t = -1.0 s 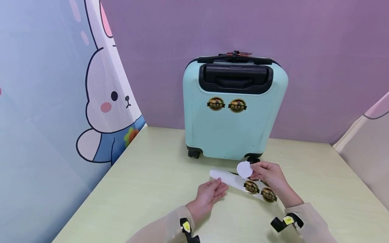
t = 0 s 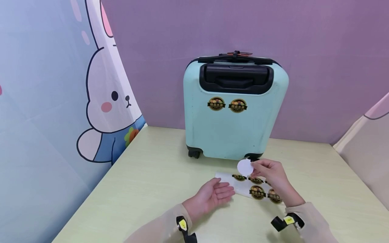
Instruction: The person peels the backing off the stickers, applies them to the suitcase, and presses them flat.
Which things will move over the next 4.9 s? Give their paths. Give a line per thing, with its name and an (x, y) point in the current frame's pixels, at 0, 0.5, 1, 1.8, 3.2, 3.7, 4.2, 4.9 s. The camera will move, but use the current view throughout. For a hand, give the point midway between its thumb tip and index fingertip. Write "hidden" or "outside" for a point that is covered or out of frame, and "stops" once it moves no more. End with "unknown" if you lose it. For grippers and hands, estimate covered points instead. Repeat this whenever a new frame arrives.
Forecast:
round black and gold sticker: (245, 167) (246, 160) (244, 155) (238, 159) (236, 163) (232, 160) stops
left hand: (224, 182) (221, 167) (222, 158) (229, 158) (229, 163) (223, 160) stops
right hand: (251, 165) (252, 159) (250, 155) (240, 167) (239, 174) (241, 171) (243, 165) (241, 160)

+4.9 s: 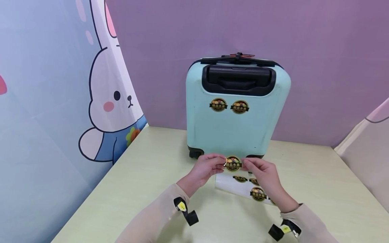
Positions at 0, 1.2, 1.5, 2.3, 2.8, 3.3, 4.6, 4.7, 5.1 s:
round black and gold sticker: (233, 163) (231, 166) (232, 163) (247, 145) (258, 131) (264, 118) (261, 111) stops
left hand: (225, 160) (223, 161) (224, 158) (240, 141) (249, 128) (255, 119) stops
right hand: (243, 162) (238, 165) (239, 163) (255, 145) (266, 131) (273, 118) (272, 115) (271, 115) (269, 117)

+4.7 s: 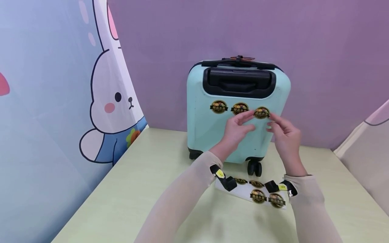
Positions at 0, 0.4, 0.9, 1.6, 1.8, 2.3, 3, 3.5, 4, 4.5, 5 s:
left hand: (254, 118) (254, 119) (253, 119) (253, 119) (253, 119) (252, 118) (251, 118) (244, 121) (237, 137) (232, 153) (230, 165)
right hand: (271, 117) (269, 119) (264, 122) (272, 119) (273, 117) (278, 112) (277, 106) (277, 106) (272, 106) (264, 108) (257, 112)

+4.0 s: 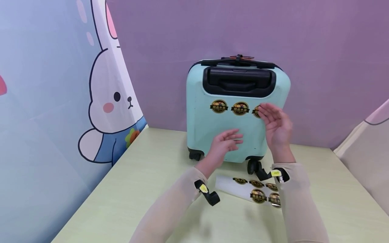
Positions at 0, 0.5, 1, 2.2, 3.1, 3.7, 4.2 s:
white sticker backing sheet: (249, 190) (249, 190) (249, 190) (249, 190) (249, 190) (246, 186) (244, 181)
round black and gold sticker: (258, 196) (258, 196) (258, 196) (258, 196) (258, 196) (253, 190) (251, 184)
left hand: (237, 136) (232, 152) (230, 164) (228, 178) (235, 197) (234, 191) (233, 183)
right hand: (272, 106) (264, 108) (257, 112) (243, 148) (248, 178) (244, 188) (242, 182)

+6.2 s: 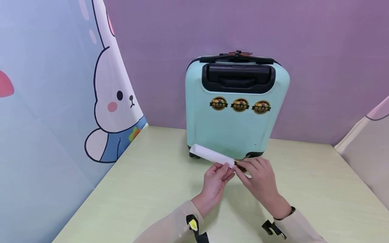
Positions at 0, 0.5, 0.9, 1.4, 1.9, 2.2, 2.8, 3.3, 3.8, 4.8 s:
white sticker backing sheet: (227, 161) (228, 159) (227, 158) (228, 159) (227, 157) (228, 158) (230, 159) (234, 164) (233, 174) (237, 189)
round black and gold sticker: (241, 167) (241, 165) (243, 167) (246, 168) (239, 163) (242, 165) (245, 168) (249, 167) stops
left hand: (226, 165) (229, 161) (229, 160) (229, 160) (227, 161) (225, 163) (225, 164) (225, 167) (227, 170) (229, 177)
right hand: (235, 165) (235, 163) (236, 163) (237, 163) (239, 164) (241, 163) (246, 162) (251, 162) stops

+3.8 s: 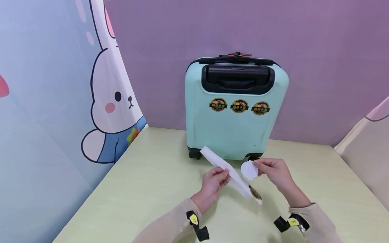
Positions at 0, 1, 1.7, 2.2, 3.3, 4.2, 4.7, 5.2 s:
white sticker backing sheet: (232, 175) (237, 190) stops
round black and gold sticker: (249, 169) (248, 170) (248, 161) (245, 156) (238, 165) (232, 167) (230, 169) (229, 169)
left hand: (226, 171) (229, 177) (229, 164) (232, 159) (231, 163) (226, 163) stops
right hand: (253, 163) (251, 164) (252, 157) (247, 157) (238, 174) (235, 181) (240, 170) (239, 167)

